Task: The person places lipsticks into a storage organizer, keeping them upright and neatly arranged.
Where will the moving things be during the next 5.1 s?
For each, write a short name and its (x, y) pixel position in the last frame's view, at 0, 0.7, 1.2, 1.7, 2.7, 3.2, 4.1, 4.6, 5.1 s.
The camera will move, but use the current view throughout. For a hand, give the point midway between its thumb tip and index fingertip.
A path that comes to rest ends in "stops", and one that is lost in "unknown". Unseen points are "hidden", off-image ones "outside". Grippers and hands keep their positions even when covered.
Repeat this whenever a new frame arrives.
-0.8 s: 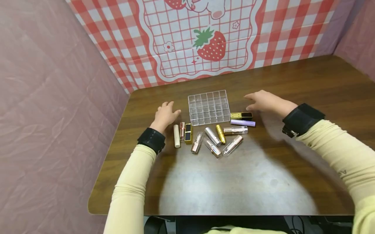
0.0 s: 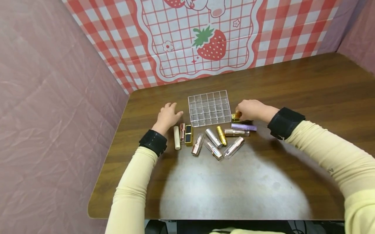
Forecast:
black and gold square lipstick: (239, 118) (231, 83) (197, 86) (188, 90) (185, 93) (193, 91) stops
left hand: (183, 107) (184, 108) (183, 106) (189, 97) (188, 89) (196, 91) stops
right hand: (246, 117) (234, 84) (201, 84) (192, 88) (211, 84) (217, 85) (218, 85) (221, 87) (229, 87)

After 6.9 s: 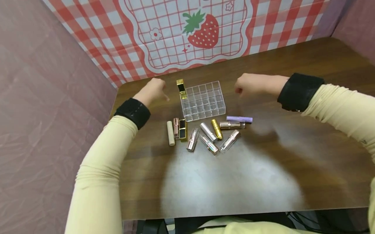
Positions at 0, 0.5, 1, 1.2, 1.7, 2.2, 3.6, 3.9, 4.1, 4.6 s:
slim purple lipstick: (240, 119) (237, 116) (235, 113) (221, 99) (203, 95) (188, 80) (189, 89) stops
left hand: (171, 98) (164, 121) (169, 116) (183, 105) (201, 100) (186, 79) (168, 89) (159, 104) (158, 110) (174, 110)

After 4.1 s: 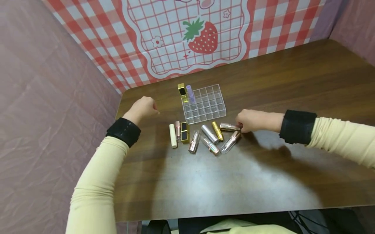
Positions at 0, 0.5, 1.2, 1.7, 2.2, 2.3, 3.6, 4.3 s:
rose gold lipstick with clear cap: (232, 127) (230, 122) (210, 102) (208, 99) (204, 99) (201, 97) (191, 89) (195, 90)
left hand: (160, 113) (175, 113) (206, 110) (205, 108) (205, 110) (201, 108) (184, 115) (187, 117)
right hand: (246, 129) (243, 116) (220, 97) (219, 94) (211, 91) (208, 87) (196, 83) (234, 98)

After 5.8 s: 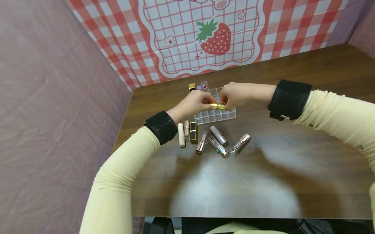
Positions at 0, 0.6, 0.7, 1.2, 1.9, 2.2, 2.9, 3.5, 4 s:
gold bullet-shaped lipstick: (219, 106) (214, 84) (215, 86) (215, 96) (215, 92) stops
rose gold lipstick with clear cap: (240, 144) (240, 144) (240, 144) (240, 144) (240, 144) (239, 146) (234, 105) (222, 97) (221, 84)
left hand: (218, 106) (213, 84) (214, 85) (217, 90) (214, 83) (204, 93) (222, 107) (216, 98) (222, 82)
right hand: (230, 107) (250, 103) (252, 103) (260, 109) (253, 121) (252, 141) (247, 105) (244, 98) (252, 105)

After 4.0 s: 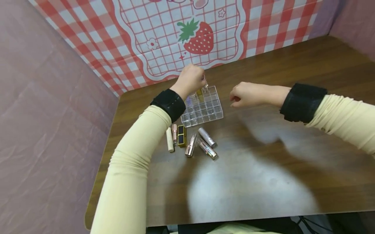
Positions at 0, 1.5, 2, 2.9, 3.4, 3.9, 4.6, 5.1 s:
silver lipstick tube: (207, 137) (207, 137) (204, 134) (200, 105) (197, 97) (212, 80) (211, 82) (211, 85)
left hand: (205, 82) (182, 84) (169, 90) (199, 111) (201, 94) (214, 79) stops
right hand: (235, 104) (217, 131) (215, 134) (214, 106) (228, 104) (245, 106) (249, 107) (244, 112)

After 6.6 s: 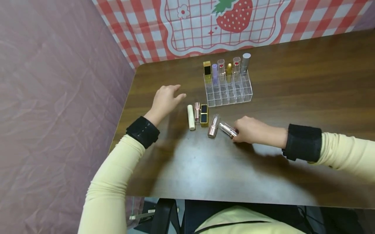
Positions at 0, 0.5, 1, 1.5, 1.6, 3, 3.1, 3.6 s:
iridescent lipstick with clear cap: (229, 130) (226, 111) (221, 84) (218, 85) (217, 83) (211, 77) (211, 77) (211, 81)
left hand: (187, 91) (194, 89) (207, 86) (215, 87) (214, 85) (217, 71) (217, 71) (216, 77)
right hand: (239, 138) (239, 115) (231, 87) (230, 87) (230, 86) (262, 91) stops

